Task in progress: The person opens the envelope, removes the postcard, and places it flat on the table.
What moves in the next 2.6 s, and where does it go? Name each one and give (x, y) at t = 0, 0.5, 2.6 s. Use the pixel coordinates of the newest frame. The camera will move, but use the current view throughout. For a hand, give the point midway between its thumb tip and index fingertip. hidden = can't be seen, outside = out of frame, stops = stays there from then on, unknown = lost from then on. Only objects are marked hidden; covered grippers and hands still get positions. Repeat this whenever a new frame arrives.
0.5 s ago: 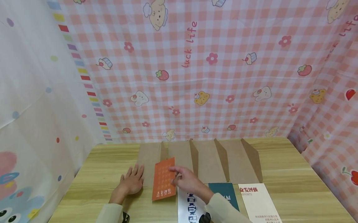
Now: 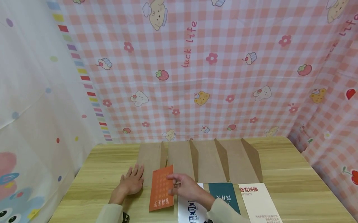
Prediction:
orange postcard: (162, 188) (159, 196) (157, 205)
right hand: (166, 182) (163, 190) (165, 199)

